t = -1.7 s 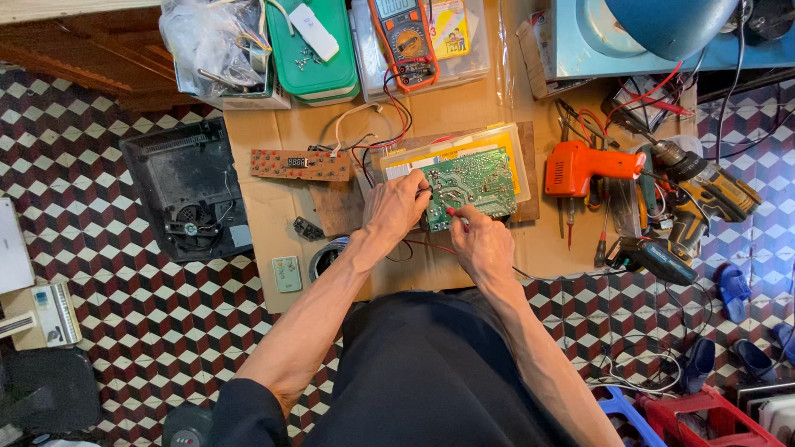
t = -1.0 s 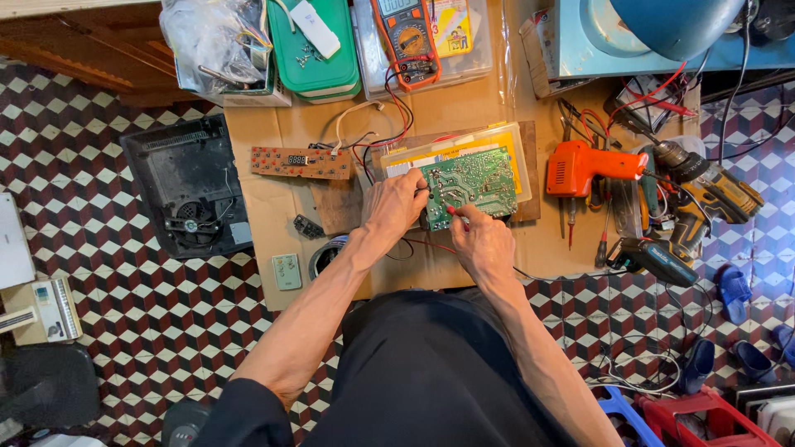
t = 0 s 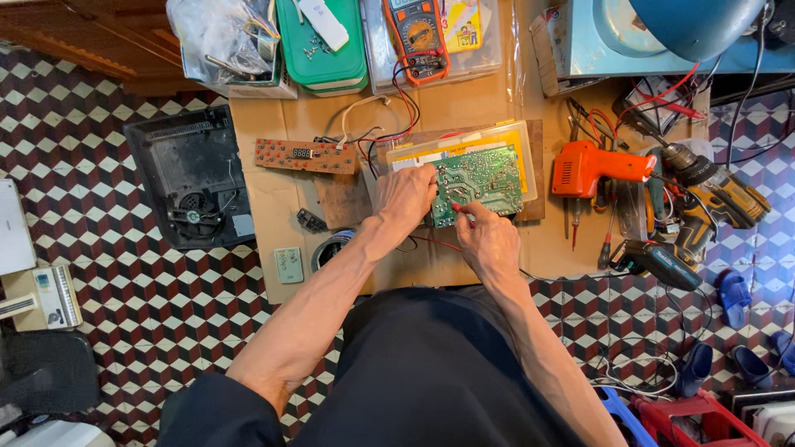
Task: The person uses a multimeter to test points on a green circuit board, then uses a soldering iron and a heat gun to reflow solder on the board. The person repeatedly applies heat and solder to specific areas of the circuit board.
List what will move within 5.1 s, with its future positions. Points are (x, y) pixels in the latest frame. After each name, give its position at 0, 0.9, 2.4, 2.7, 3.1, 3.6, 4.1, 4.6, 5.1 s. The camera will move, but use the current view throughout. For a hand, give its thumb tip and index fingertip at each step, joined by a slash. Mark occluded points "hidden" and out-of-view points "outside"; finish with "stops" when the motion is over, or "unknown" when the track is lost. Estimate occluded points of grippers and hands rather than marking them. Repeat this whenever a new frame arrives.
red multimeter probe: (460, 209) (460, 210) (452, 207) (451, 208) (452, 208) (452, 207) (453, 208) (452, 209) (473, 218)

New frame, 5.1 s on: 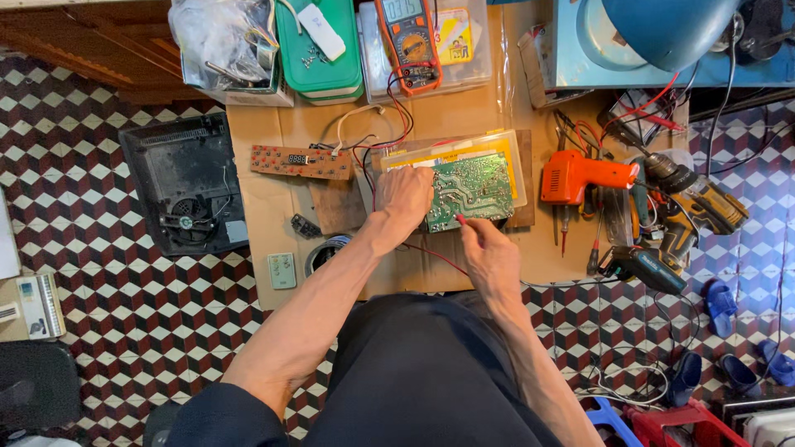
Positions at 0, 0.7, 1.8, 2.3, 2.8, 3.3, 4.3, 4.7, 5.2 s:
red multimeter probe: (463, 222) (514, 224) (499, 217) (495, 215) (493, 221) (476, 254) (316, 175) (361, 198) hidden
black multimeter probe: hidden (430, 184) (428, 184) (428, 183) (426, 183) (431, 219) (302, 182) hidden hidden
left hand: (424, 190)/(421, 193) (430, 184)/(425, 185) (427, 185)/(423, 186) (427, 185)/(424, 186) (425, 186)/(423, 188) (441, 213)/(435, 219) (307, 191)/(308, 187) (347, 185)/(338, 165) (436, 210)/(431, 224)
right hand: (466, 227)/(466, 222) (518, 229)/(514, 219) (502, 222)/(498, 212) (501, 220)/(499, 210) (500, 227)/(496, 219) (477, 264)/(464, 254) (476, 264)/(464, 256) (521, 279)/(505, 279) (612, 237)/(595, 228)

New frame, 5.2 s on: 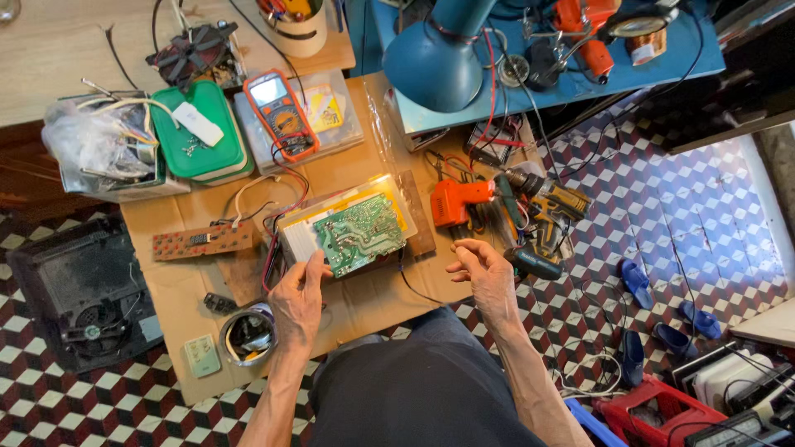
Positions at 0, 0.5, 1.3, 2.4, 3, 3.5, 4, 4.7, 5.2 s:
left hand: (318, 258)/(322, 270) (405, 237)/(397, 239) (370, 221)/(371, 221) (427, 195)/(427, 182) (417, 204)/(418, 197) (356, 213)/(354, 213) (395, 171)/(394, 166) (430, 50)/(413, 18) (439, 45)/(430, 22)
right hand: (464, 248)/(456, 245) (546, 167)/(536, 166) (519, 187)/(514, 187) (496, 186)/(491, 173) (493, 185)/(488, 175) (469, 211)/(464, 203) (489, 169)/(483, 164) outside (450, 10)/(454, 4)

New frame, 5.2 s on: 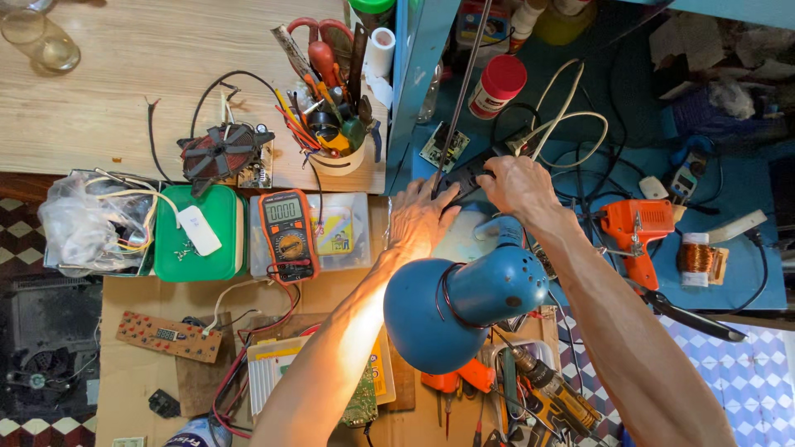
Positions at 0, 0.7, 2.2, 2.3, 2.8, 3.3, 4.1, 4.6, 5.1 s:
beige desoldering pump: hidden hidden hidden hidden (610, 147) outside outside outside outside
left hand: (458, 212)/(456, 186) (452, 205)/(455, 184) (440, 208)/(445, 179) (441, 208)/(447, 179) (444, 247)/(449, 205) outside/(209, 412) outside outside outside
right hand: (481, 180)/(488, 170) (489, 151)/(501, 155) outside outside (661, 186)/(598, 172) outside outside outside outside

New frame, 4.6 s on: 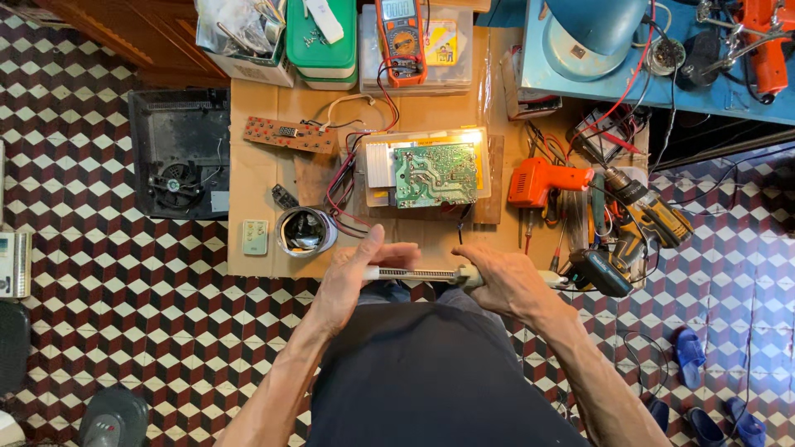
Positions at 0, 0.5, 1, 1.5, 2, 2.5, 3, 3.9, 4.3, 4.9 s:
beige desoldering pump: (470, 276) (468, 247) (473, 241) (463, 202) (539, 219) (552, 233) (482, 238) (383, 247) (377, 252) (387, 237)
left hand: (372, 232)/(408, 249) (364, 211)/(407, 229) (403, 233)/(433, 226) (424, 240)/(432, 227) (475, 250)/(495, 245) (482, 271)/(500, 227) (450, 171)/(455, 181) (308, 165)/(326, 167) (319, 187)/(334, 190) (352, 184)/(365, 189)
right hand: (468, 282)/(459, 251) (465, 247)/(467, 223) (477, 244)/(465, 200) (511, 208)/(532, 165) (588, 154)/(571, 151) (584, 172)/(573, 191) (466, 189)/(463, 200) (436, 283)/(414, 261) (403, 273)/(401, 251) (393, 255)/(393, 260)

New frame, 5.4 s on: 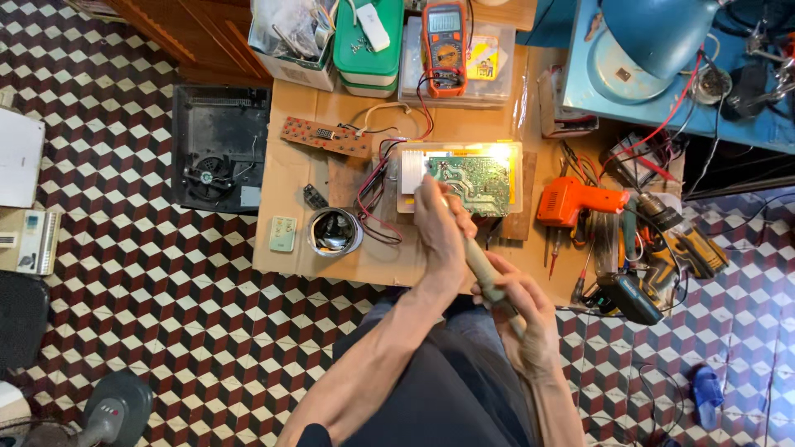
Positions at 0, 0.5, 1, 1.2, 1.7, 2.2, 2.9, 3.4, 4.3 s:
beige desoldering pump: (479, 267) (550, 306) (494, 241) (546, 244) (366, 171) (311, 241) (393, 219) (400, 207) (432, 179)
orange soldering gun: (573, 201) (573, 201) (573, 201) (573, 201) (581, 214) (560, 215) (594, 256) (592, 286) (623, 286)
green circuit board: (468, 185) (468, 185) (468, 185) (468, 185) (468, 185) (468, 185) (468, 185) (468, 185) (523, 168)
clear and yellow plastic case: (460, 171) (460, 171) (460, 171) (460, 171) (460, 171) (460, 171) (460, 171) (460, 171) (517, 156)
left hand: (427, 181)/(444, 193) (582, 239)/(572, 233) (416, 146)/(422, 148) (446, 192)/(427, 140) (401, 201)/(378, 140) (342, 221)/(334, 217) (407, 206)/(404, 208) (418, 192)/(413, 198) (457, 168)/(451, 181)
right hand: (511, 286)/(496, 280) (582, 322)/(562, 315) (590, 324)/(575, 304) (608, 319)/(600, 297) (579, 219)/(592, 199) (582, 213)/(584, 197) (583, 279)/(593, 274) (562, 311)/(562, 314) (580, 291)/(584, 276)

